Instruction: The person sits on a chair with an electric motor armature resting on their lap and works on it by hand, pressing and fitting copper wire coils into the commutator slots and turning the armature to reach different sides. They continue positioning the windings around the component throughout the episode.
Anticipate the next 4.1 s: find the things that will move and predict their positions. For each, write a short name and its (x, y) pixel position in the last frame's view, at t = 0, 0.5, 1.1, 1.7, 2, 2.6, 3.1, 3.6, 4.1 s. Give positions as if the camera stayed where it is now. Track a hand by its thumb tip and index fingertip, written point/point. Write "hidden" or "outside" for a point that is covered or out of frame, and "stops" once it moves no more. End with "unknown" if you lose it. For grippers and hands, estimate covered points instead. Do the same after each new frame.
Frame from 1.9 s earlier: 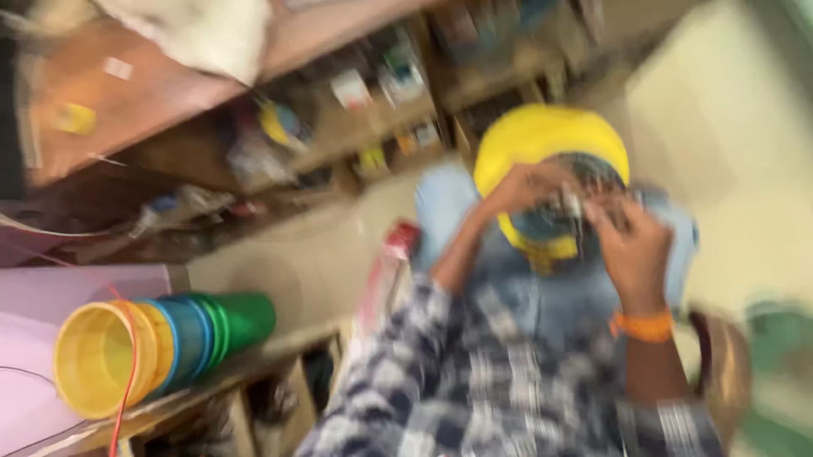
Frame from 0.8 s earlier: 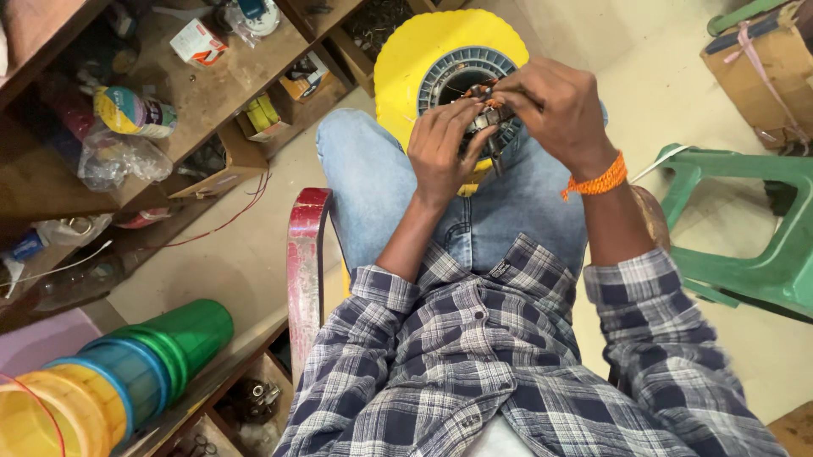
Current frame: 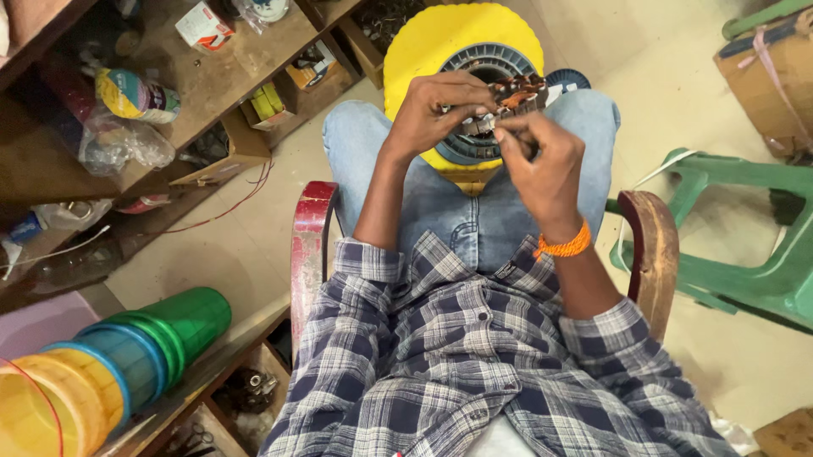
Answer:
left hand: (481, 112)/(490, 100) (502, 138)/(498, 97) (501, 132)/(503, 98) (503, 114)/(494, 84) (494, 97)/(501, 87) (487, 106)/(490, 93) (498, 128)/(498, 96) (503, 113)/(492, 82) (483, 105)/(490, 93)
right hand: (500, 132)/(505, 127) (520, 152)/(524, 152) (539, 97)/(550, 95) (502, 77)/(515, 75) (508, 87)/(521, 85) (500, 144)/(507, 150) (557, 108)/(566, 107) (501, 66)/(513, 59) (502, 125)/(509, 125)

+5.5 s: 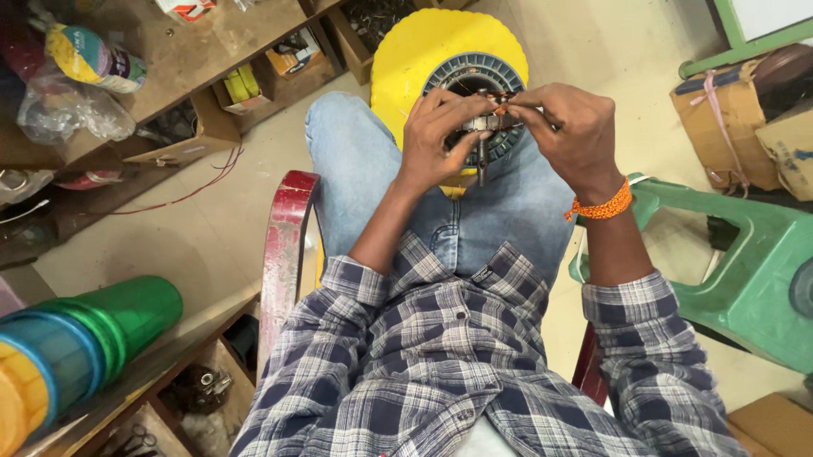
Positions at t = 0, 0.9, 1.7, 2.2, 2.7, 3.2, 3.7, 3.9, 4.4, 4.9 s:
left hand: (483, 137)/(489, 106) (471, 107)/(478, 100) (499, 139)/(492, 109) (497, 135)/(487, 107) (493, 135)/(481, 110) (479, 100)/(488, 94) (480, 120)/(485, 105) (497, 145)/(494, 106) (497, 135)/(486, 110) (501, 96)/(503, 82)
right hand: (511, 106)/(517, 99) (486, 124)/(492, 121) (543, 150)/(546, 146) (503, 91)/(510, 86) (504, 82)/(510, 79) (497, 100)/(507, 96) (486, 154)/(491, 163) (512, 158)/(513, 161) (519, 97)/(525, 96) (501, 78)/(514, 74)

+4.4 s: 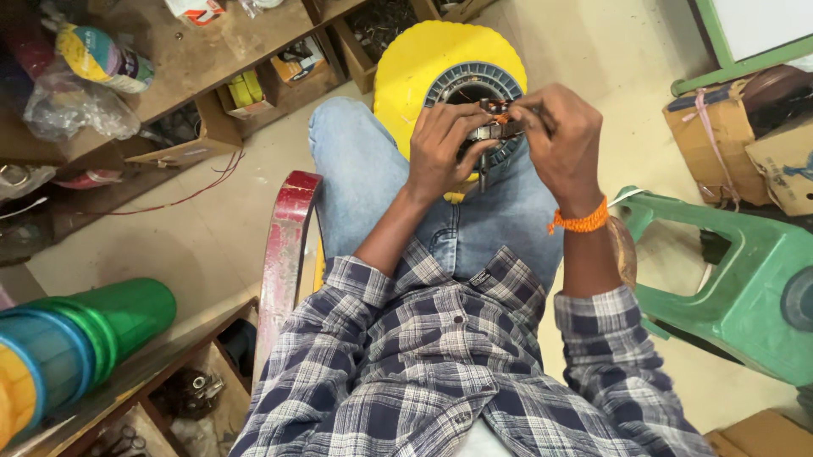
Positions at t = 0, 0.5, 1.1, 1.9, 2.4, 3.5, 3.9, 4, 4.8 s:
left hand: (496, 142)/(485, 118) (500, 105)/(503, 92) (476, 119)/(485, 109) (498, 141)/(487, 112) (489, 109)/(493, 101) (493, 149)/(488, 120) (499, 138)/(489, 106) (497, 120)/(491, 93) (482, 143)/(488, 116)
right hand: (517, 106)/(524, 106) (500, 88)/(514, 84) (483, 165)/(484, 172) (525, 81)/(532, 88) (506, 90)/(516, 89) (528, 124)/(539, 125) (505, 82)/(517, 81) (503, 80)/(514, 77) (494, 166)/(497, 172)

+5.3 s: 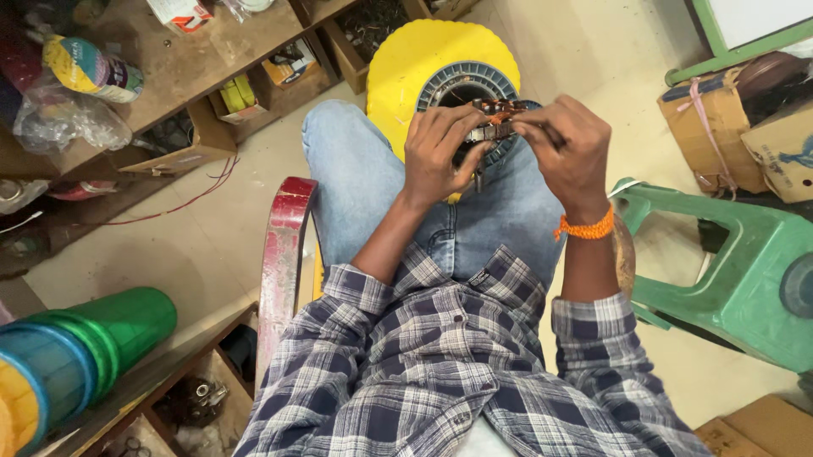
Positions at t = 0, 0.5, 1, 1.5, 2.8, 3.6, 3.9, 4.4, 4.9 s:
left hand: (487, 144)/(481, 117) (490, 124)/(476, 104) (457, 123)/(467, 112) (485, 149)/(483, 118) (455, 118)/(471, 109) (488, 142)/(485, 112) (491, 126)/(479, 92) (464, 117)/(471, 109) (488, 151)/(486, 114)
right hand: (515, 125)/(522, 118) (495, 89)/(503, 84) (468, 150)/(475, 151) (521, 162)/(522, 158) (470, 155)/(478, 158) (510, 111)/(521, 114) (498, 81)/(506, 78) (477, 144)/(483, 141) (499, 163)/(499, 164)

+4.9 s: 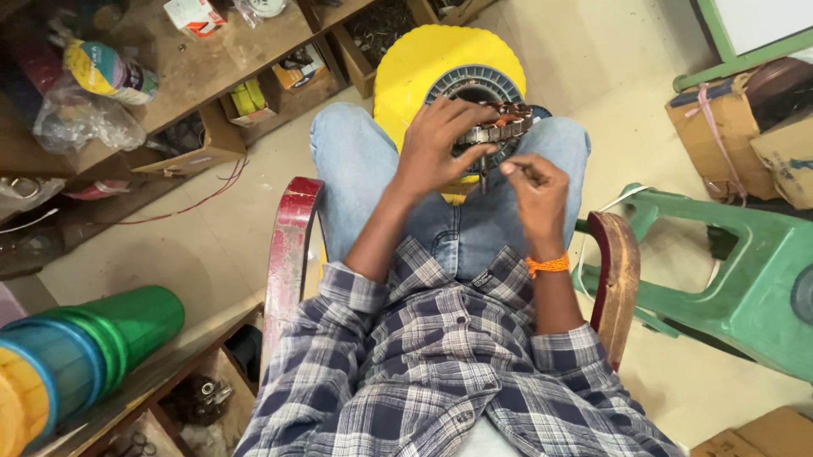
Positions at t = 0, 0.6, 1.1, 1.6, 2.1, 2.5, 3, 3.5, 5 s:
left hand: (493, 153)/(491, 117) (497, 145)/(491, 110) (472, 123)/(480, 113) (488, 156)/(488, 120) (494, 147)/(489, 117) (500, 118)/(490, 95) (464, 124)/(470, 116) (489, 158)/(486, 124) (468, 121)/(473, 113)
right hand: (504, 166)/(505, 167) (512, 91)/(512, 86) (492, 129)/(500, 127) (501, 172)/(503, 178) (532, 117)/(538, 112) (496, 88)/(507, 81) (484, 142)/(489, 144) (504, 170)/(506, 168) (485, 152)/(492, 150)

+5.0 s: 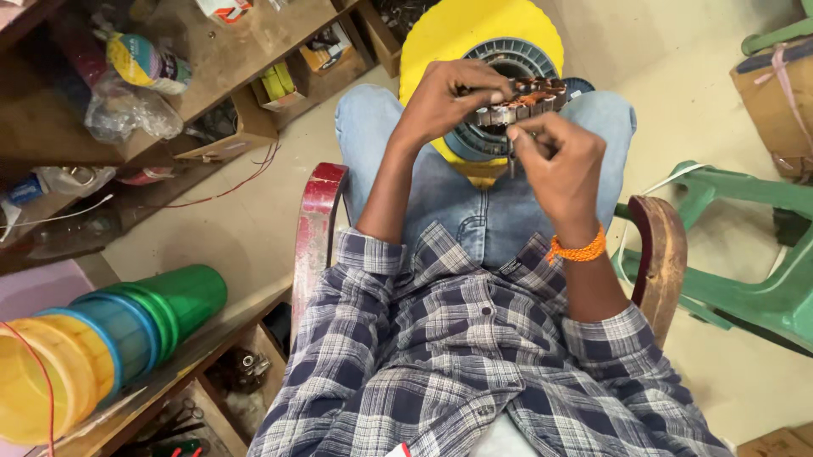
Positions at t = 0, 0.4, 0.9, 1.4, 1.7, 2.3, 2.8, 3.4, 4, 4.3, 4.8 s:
left hand: (498, 100)/(504, 90) (506, 124)/(511, 97) (518, 128)/(515, 98) (538, 83)/(544, 68) (500, 108)/(508, 94) (521, 131)/(519, 100) (524, 123)/(519, 93) (496, 105)/(503, 94) (524, 133)/(520, 96) (524, 128)/(519, 97) (523, 122)/(520, 90)
right hand: (516, 132)/(523, 130) (521, 150)/(522, 156) (552, 99)/(561, 102) (533, 67)/(553, 63) (510, 138)/(517, 140) (579, 141)/(583, 139) (535, 67)/(540, 66) (510, 130)/(518, 127) (570, 142)/(575, 140) (549, 94)/(555, 90) (534, 67)/(540, 67)

